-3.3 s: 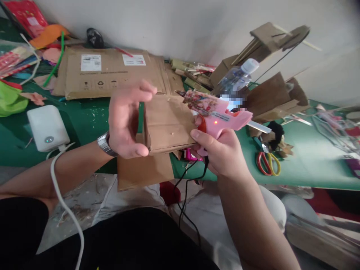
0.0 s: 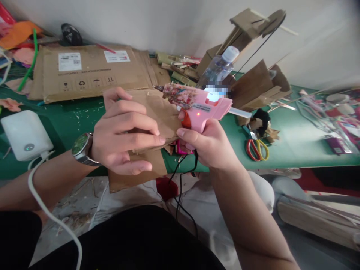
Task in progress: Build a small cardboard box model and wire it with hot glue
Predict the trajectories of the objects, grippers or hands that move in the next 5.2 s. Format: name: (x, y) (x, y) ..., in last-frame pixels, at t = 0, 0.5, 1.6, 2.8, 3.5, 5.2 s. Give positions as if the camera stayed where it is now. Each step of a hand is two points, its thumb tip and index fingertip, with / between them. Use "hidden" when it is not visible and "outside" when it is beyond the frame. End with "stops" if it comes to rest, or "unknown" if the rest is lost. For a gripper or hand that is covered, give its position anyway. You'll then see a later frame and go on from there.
small cardboard box model: (155, 124) (154, 125) (150, 130) (141, 129) (140, 139) (112, 127)
pink hot glue gun: (200, 106) (197, 106) (196, 109) (189, 118) (235, 122) (194, 121)
right hand: (171, 128)/(178, 121) (165, 131)/(176, 122) (166, 131)/(172, 116) (158, 133)/(166, 127) (214, 126)/(205, 125) (174, 130)/(175, 124)

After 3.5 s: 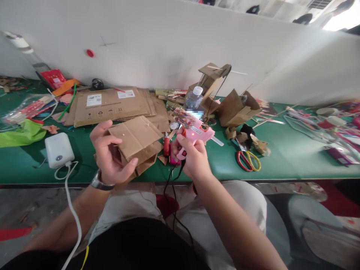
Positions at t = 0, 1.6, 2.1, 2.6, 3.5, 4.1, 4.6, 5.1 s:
small cardboard box model: (135, 144) (118, 140) (115, 144) (114, 146) (116, 146) (118, 146) stops
pink hot glue gun: (192, 131) (174, 134) (171, 140) (169, 139) (162, 142) (162, 142) (162, 142) (159, 141)
left hand: (138, 158)/(125, 144) (106, 118)/(114, 113) (111, 124)/(119, 121) (92, 133)/(88, 119) unknown
right hand: (177, 134)/(178, 135) (160, 140)/(163, 137) (155, 146)/(158, 144) (156, 146)/(160, 146) (151, 148)/(152, 154) (148, 148)/(151, 152) (148, 149)/(149, 153) (147, 147)/(148, 152)

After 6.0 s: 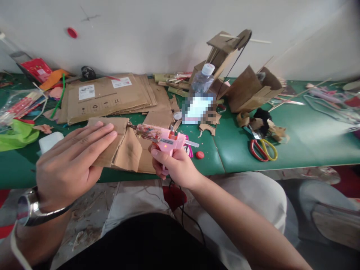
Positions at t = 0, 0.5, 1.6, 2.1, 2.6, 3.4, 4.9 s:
pink hot glue gun: (165, 140) (166, 142) (164, 148) (164, 153) (163, 158) (161, 166) (177, 151)
left hand: (96, 151)/(118, 132) (97, 151)/(119, 133) (96, 152)/(118, 132) (98, 151)/(119, 132) (99, 150)/(119, 132) (99, 150)/(118, 131) (103, 159)/(123, 135)
right hand: (150, 149)/(156, 156) (149, 153)/(156, 158) (149, 159)/(158, 168) unknown

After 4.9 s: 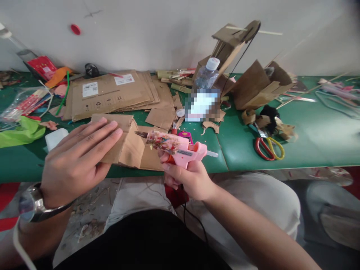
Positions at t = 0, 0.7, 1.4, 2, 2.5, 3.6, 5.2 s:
pink hot glue gun: (179, 148) (181, 139) (177, 139) (177, 139) (177, 139) (177, 140) (247, 129)
left hand: (106, 155)/(125, 131) (116, 146)/(129, 119) (116, 142)/(132, 120) (122, 138)/(132, 116) (125, 138)/(127, 110) (124, 110)/(122, 118) unknown
right hand: (161, 164)/(163, 161) (161, 155)/(164, 150) (158, 155)/(161, 149) (159, 154)/(162, 150) (161, 154)/(162, 149) (160, 155)/(162, 149) (242, 137)/(238, 126)

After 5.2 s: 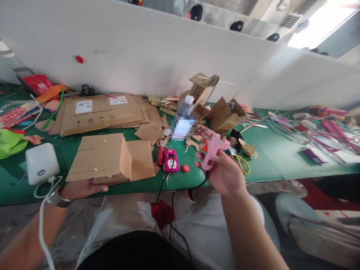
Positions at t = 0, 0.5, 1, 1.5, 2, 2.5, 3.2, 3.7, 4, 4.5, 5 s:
small cardboard box model: hidden (106, 156) (91, 149) (111, 146) (125, 171) (124, 169) (119, 167) (119, 169) (120, 168) (119, 168) (114, 169)
pink hot glue gun: (213, 149) (222, 145) (218, 147) (212, 147) stops
right hand: (209, 155)/(207, 146) (217, 146)/(220, 145) (214, 148)/(216, 147) (216, 146)/(217, 150) (127, 184)/(133, 151) (126, 195)/(127, 157) (130, 182)/(122, 161) (132, 184)/(118, 170) (133, 176)/(121, 173) (133, 175)/(120, 174) (128, 173)/(117, 162)

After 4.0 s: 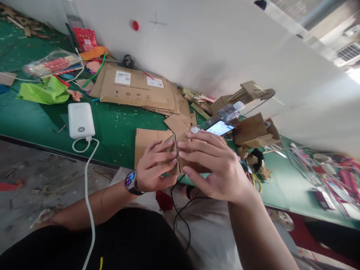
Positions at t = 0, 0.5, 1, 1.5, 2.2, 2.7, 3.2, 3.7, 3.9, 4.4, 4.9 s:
small cardboard box model: (170, 153) (169, 153) (170, 154) (184, 151) (165, 135) (151, 123) (160, 127) (157, 131) stops
left hand: (178, 173)/(179, 164) (179, 172)/(182, 167) (183, 179)/(182, 141) (182, 173)/(183, 140) unknown
right hand: (186, 166)/(176, 159) (186, 165)/(175, 160) (186, 162)/(178, 149) (202, 146)/(195, 135) (178, 150)/(179, 132) (169, 149)/(174, 127) (172, 152)/(170, 132) (160, 149)/(164, 140) (159, 149)/(164, 138) (160, 149)/(163, 136) (158, 149)/(166, 132)

